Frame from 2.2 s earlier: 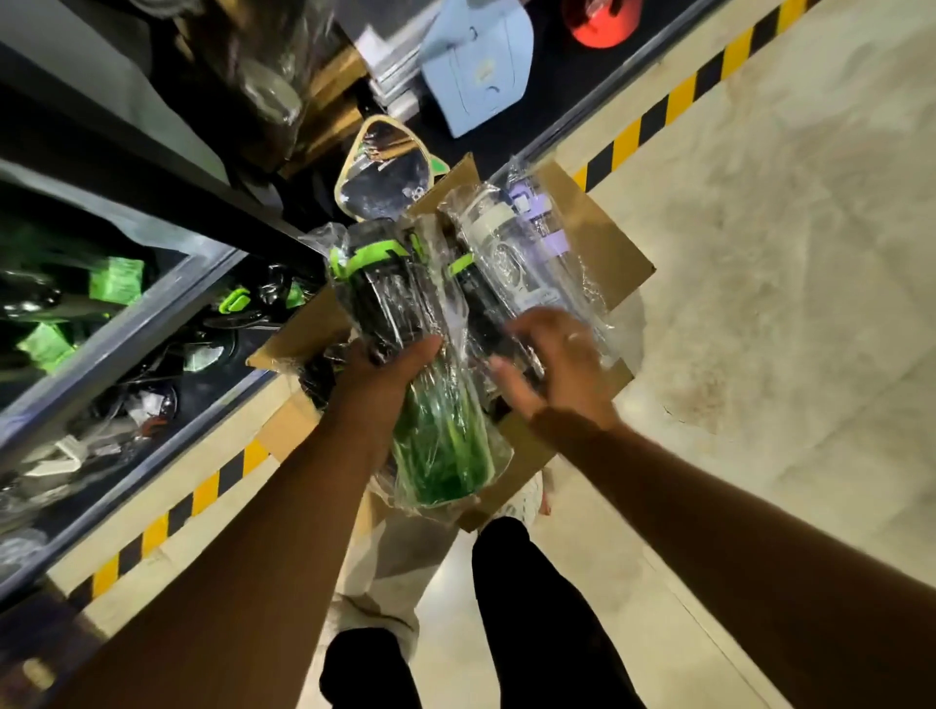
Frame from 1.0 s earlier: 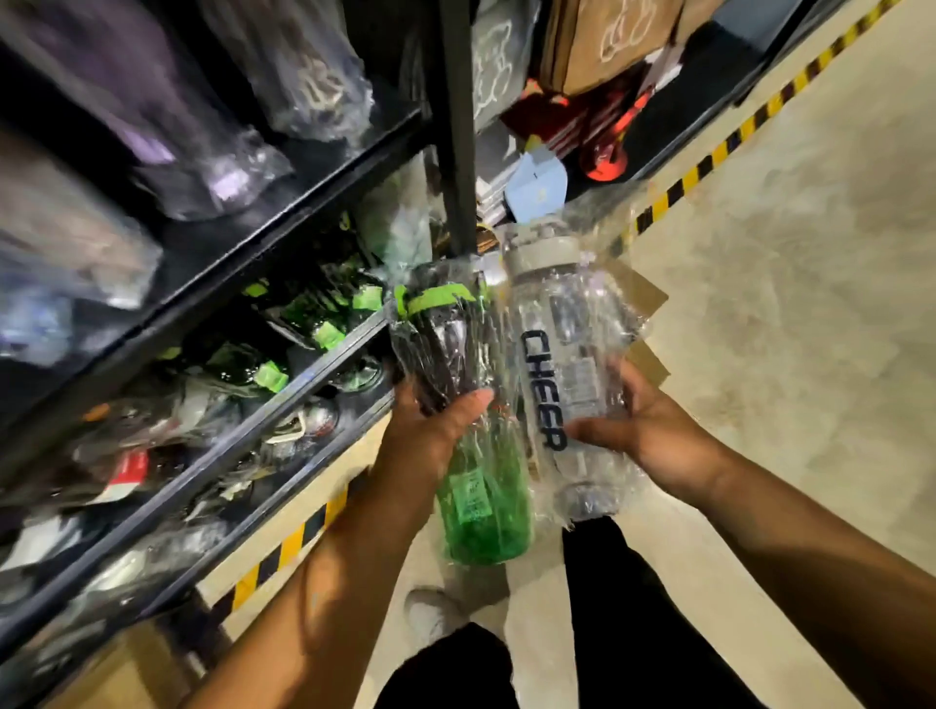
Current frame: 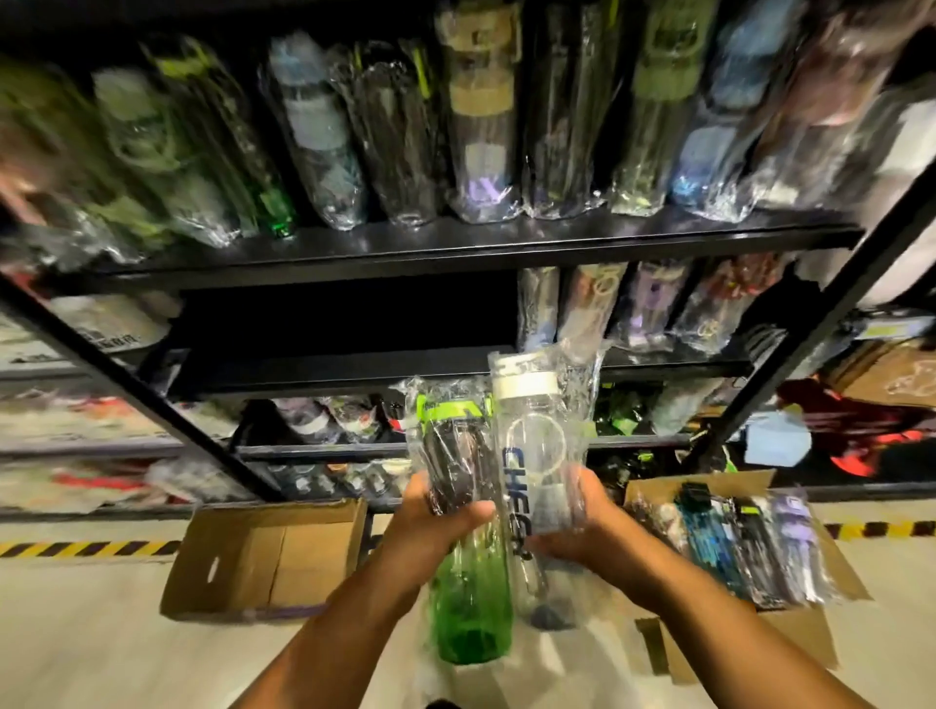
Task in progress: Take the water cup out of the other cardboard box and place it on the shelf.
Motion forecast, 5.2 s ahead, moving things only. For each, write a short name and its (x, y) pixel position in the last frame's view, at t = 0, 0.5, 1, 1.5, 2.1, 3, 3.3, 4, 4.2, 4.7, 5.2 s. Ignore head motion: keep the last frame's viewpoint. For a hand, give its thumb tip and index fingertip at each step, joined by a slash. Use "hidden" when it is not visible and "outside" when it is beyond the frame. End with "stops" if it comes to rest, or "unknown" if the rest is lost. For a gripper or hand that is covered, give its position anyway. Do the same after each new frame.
green gradient bottle in plastic wrap: (462, 526) (378, 376) (400, 347) (408, 346) (412, 345) (399, 305) (409, 308) (420, 303) (422, 314) stops
clear CHEER bottle with white lid: (541, 490) (464, 365) (480, 315) stops
left hand: (499, 495)/(457, 469) (424, 372)/(402, 374) (431, 344)/(424, 348) (435, 346)/(422, 352) (435, 346)/(424, 347) (430, 316)/(393, 301) (446, 344)/(405, 323) (443, 359)/(417, 338) (437, 379)/(405, 345) (494, 469)/(487, 430) (612, 549)/(612, 505)
right hand: (523, 550)/(533, 473) (442, 401)/(476, 379) (457, 331)/(491, 324) (475, 335)/(482, 330) (464, 343)/(498, 331) (467, 366)/(514, 343) (468, 369)/(514, 342) (473, 370)/(519, 346) (472, 372)/(515, 347) (534, 458)/(557, 438) (669, 568)/(706, 554)

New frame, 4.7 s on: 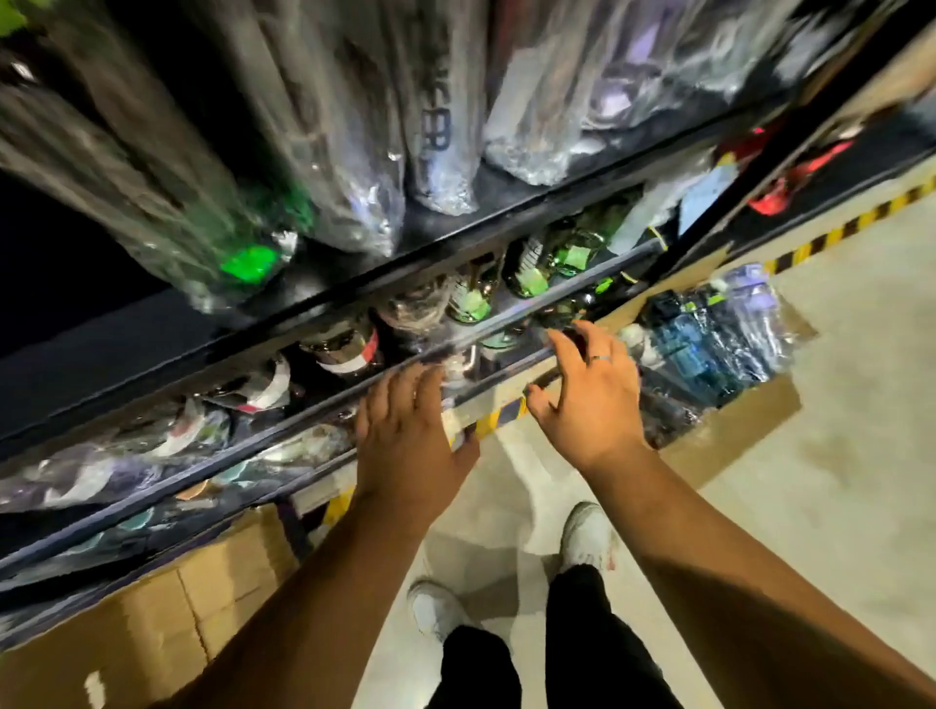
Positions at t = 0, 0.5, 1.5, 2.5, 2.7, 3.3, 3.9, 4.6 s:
dark KEEP bottle with lime band: (665, 409) (665, 409) (701, 350) (643, 388) (628, 401) (518, 653) outside outside
teal bottle with dark lid: (687, 348) (687, 348) (687, 348) (706, 369) (704, 382) (698, 585) outside outside
left hand: (478, 435)/(434, 371) (653, 442)/(632, 384) (739, 360)/(703, 367) (674, 393)/(637, 392) (659, 409)/(622, 401) (604, 665)/(511, 580) outside outside
right hand: (533, 385)/(553, 335) (707, 424)/(739, 388) (729, 406)/(727, 377) (701, 417)/(726, 378) (693, 442)/(713, 399) outside/(723, 559) outside outside/(58, 325)

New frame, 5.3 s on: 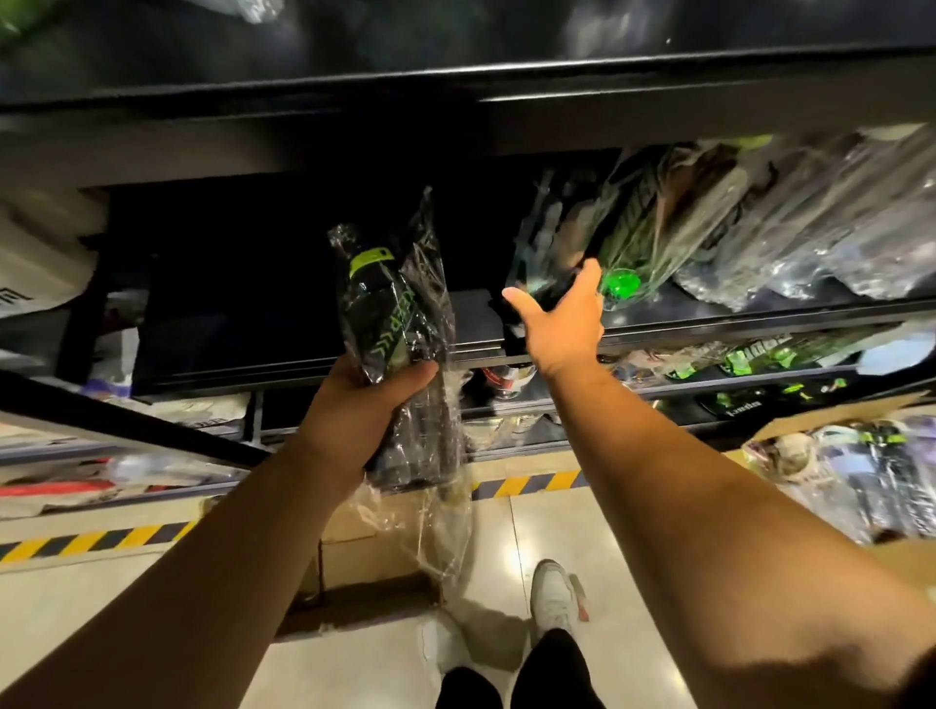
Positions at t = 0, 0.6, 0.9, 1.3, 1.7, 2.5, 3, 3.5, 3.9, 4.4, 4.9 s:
dark KEEP bottle with lime band: (395, 358) (404, 292) (392, 247) (369, 207) (379, 215) (367, 204) (417, 204) (411, 202) (423, 196) (406, 245) hidden
teal bottle with dark lid: (556, 241) (549, 223) (549, 223) (549, 223) (549, 223) (549, 223) (549, 223) (549, 223) (549, 223) (549, 223) hidden
left hand: (430, 369)/(418, 358) (444, 306)/(402, 279) (419, 228)/(358, 210) (399, 200)/(301, 187) (423, 251)/(338, 219) (409, 227)/(322, 201) (448, 276)/(361, 230) (446, 299)/(393, 261) (463, 295)/(403, 264) (559, 487)/(527, 417) (798, 560)/(783, 485)
right hand: (511, 289)/(583, 260) (513, 308)/(569, 275) (513, 308)/(564, 273) (513, 309)/(563, 276) (513, 344)/(560, 293) (463, 318)/(454, 291) (468, 298)/(464, 305) (465, 328)/(468, 307) (519, 355)/(515, 330) (622, 461)/(638, 420) (859, 568)/(890, 530)

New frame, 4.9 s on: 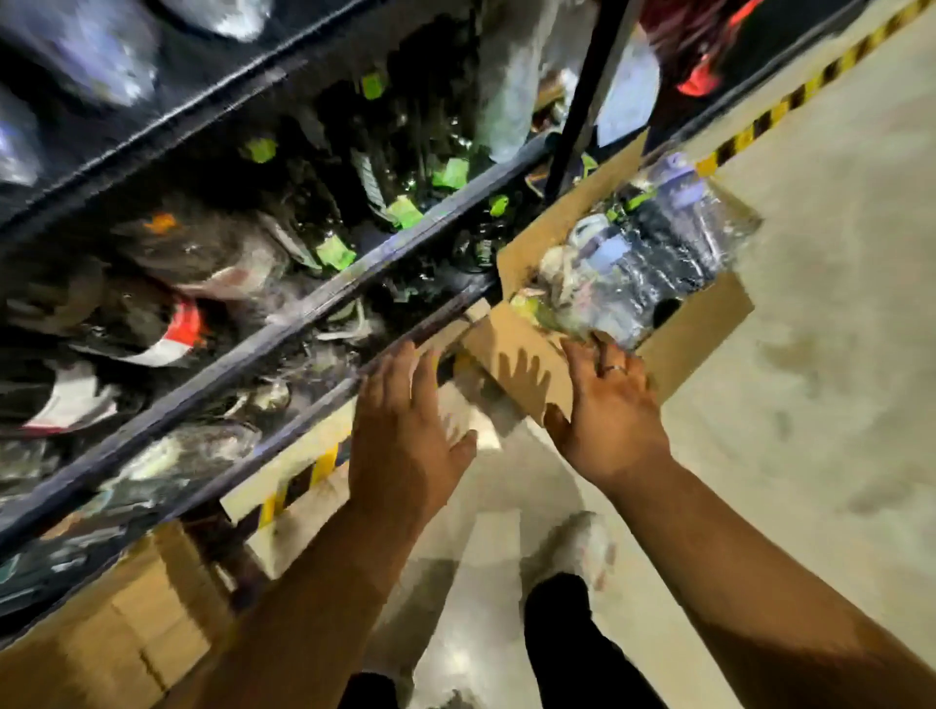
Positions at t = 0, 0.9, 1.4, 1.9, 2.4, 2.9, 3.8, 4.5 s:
smoky black bottle with lime lid tabs: (658, 241) (658, 241) (658, 241) (673, 257) (667, 239) (654, 254) (701, 301) hidden
purple-lidded bottle in plastic wrap: (698, 212) (698, 212) (698, 212) (698, 212) (698, 212) (695, 211) (804, 205) hidden
left hand: (471, 443)/(425, 359) (676, 257)/(660, 197) (656, 253)/(629, 218) (680, 218)/(655, 245) (698, 202)/(668, 235) (677, 223)/(661, 240) (737, 264)/(710, 263) unknown
right hand: (548, 409)/(573, 340) (710, 244)/(741, 206) (659, 253)/(682, 216) (684, 247)/(689, 233) (698, 218)/(685, 227) (694, 239)/(710, 215) (850, 251)/(793, 218) unknown

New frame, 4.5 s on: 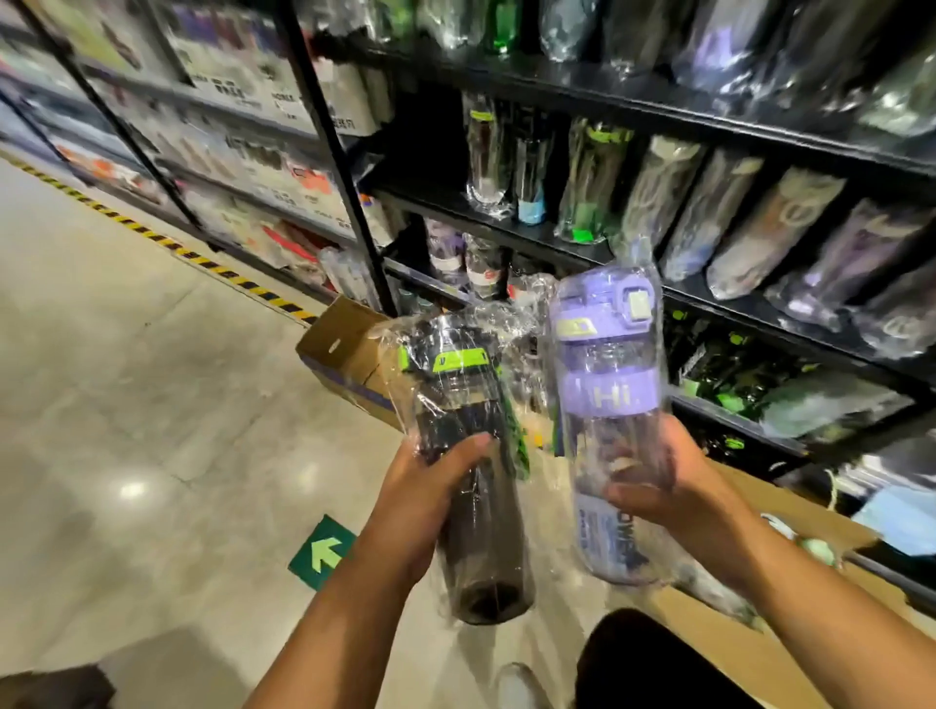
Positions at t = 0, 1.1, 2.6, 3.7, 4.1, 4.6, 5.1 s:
smoky black bottle with lime lid tabs: (468, 468) (307, 169) (374, 141) (418, 124) (421, 124) (409, 130) hidden
purple-lidded bottle in plastic wrap: (614, 424) (384, 168) (455, 140) (459, 138) (459, 137) (449, 143) hidden
left hand: (488, 440)/(476, 418) (325, 148)/(331, 180) (388, 131)/(389, 142) (422, 175)/(414, 159) (422, 177)/(413, 159) (403, 238)/(398, 198) (475, 362)/(490, 331)
right hand: (597, 500)/(604, 417) (368, 193)/(390, 195) (430, 181)/(452, 180) (436, 182)/(460, 182) (434, 183)/(460, 182) (416, 218)/(452, 208) (522, 396)/(555, 410)

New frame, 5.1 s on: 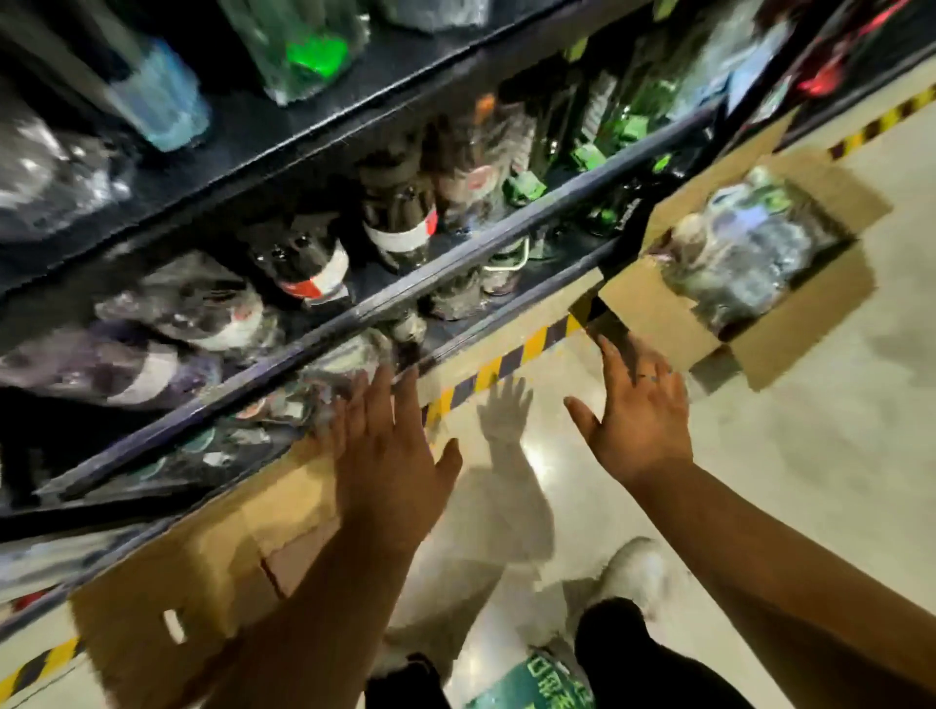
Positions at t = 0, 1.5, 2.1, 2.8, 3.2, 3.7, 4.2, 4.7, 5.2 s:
clear bottle with cream lid and handle: hidden (727, 251) (778, 226) (712, 266) (778, 197) outside hidden hidden hidden
clear bottle with light blue lid and band: (753, 234) (753, 234) (753, 234) (757, 240) (851, 209) outside outside hidden hidden
left hand: (456, 443)/(404, 375) (714, 278)/(691, 236) (824, 179)/(745, 214) (738, 240)/(687, 229) (833, 150)/(778, 169) outside unknown
right hand: (569, 394)/(606, 351) (728, 267)/(755, 240) (797, 219)/(790, 226) (762, 255)/(794, 229) (856, 217)/(864, 205) outside unknown

